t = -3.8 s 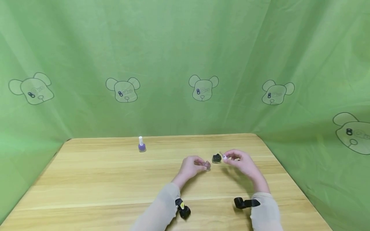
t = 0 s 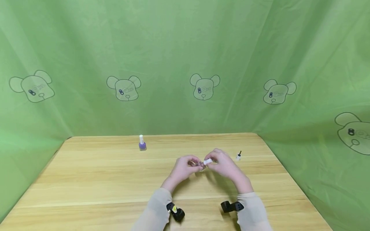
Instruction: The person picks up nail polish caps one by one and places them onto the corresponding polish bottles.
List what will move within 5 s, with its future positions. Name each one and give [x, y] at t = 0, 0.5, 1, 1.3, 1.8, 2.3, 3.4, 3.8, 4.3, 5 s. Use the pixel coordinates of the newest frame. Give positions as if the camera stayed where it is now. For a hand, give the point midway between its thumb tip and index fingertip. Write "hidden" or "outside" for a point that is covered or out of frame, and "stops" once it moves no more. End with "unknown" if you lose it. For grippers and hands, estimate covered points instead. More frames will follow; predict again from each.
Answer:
white cap with mauve brush: [208, 162] [206, 161] [202, 158] [202, 157] [202, 158] [204, 157] [204, 155] [206, 154] [205, 153] [202, 153]
left hand: [211, 165] [210, 164] [208, 163] [208, 163] [208, 163] [209, 162] [209, 160] [211, 160] [211, 159] [208, 157]
right hand: [215, 162] [213, 160] [212, 153] [209, 155] [210, 156] [211, 156] [211, 152] [213, 153] [214, 149] [210, 149]

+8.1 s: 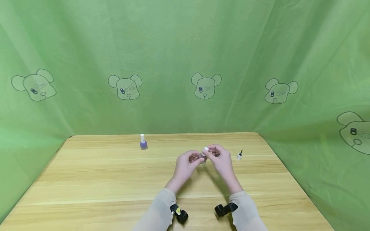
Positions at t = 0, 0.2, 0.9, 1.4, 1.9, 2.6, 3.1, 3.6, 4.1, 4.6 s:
mauve nail polish bottle: [203, 158] [201, 157] [188, 148] [176, 147] [171, 148] [169, 148] [170, 146] stops
white cap with mauve brush: [206, 151] [204, 150] [189, 142] [176, 141] [171, 143] [169, 142] [171, 140] stops
left hand: [211, 156] [210, 155] [196, 146] [184, 146] [179, 147] [177, 146] [179, 144] stops
right hand: [213, 149] [213, 148] [232, 140] [248, 140] [257, 143] [252, 149] [250, 151] [250, 153] stops

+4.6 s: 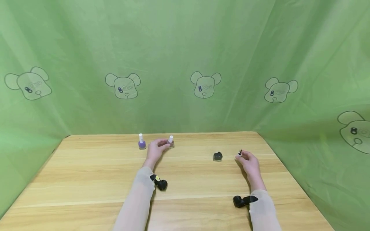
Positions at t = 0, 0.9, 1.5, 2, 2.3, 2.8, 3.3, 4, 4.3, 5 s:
white cap with black brush: [239, 155] [239, 155] [240, 156] [243, 154] [246, 155] [251, 152] [254, 150] [252, 150] [250, 150] [243, 149]
left hand: [178, 142] [176, 141] [175, 142] [177, 140] [187, 141] [210, 148] [222, 155] [226, 156] stops
right hand: [247, 153] [247, 154] [248, 154] [249, 154] [252, 153] [256, 151] [260, 149] [258, 148] [257, 148] [250, 147]

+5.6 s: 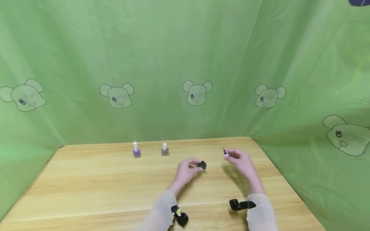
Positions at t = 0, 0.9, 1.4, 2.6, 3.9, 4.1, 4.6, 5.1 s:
black nail polish bottle: [202, 166] [196, 162] [195, 161] [197, 164] [200, 166] stops
white cap with black brush: [226, 155] [216, 158] [213, 157] [210, 158] [208, 161] [207, 162] [206, 163] [203, 159]
right hand: [233, 152] [223, 157] [218, 157] [216, 159] [214, 162] [214, 163] [213, 164] [211, 154]

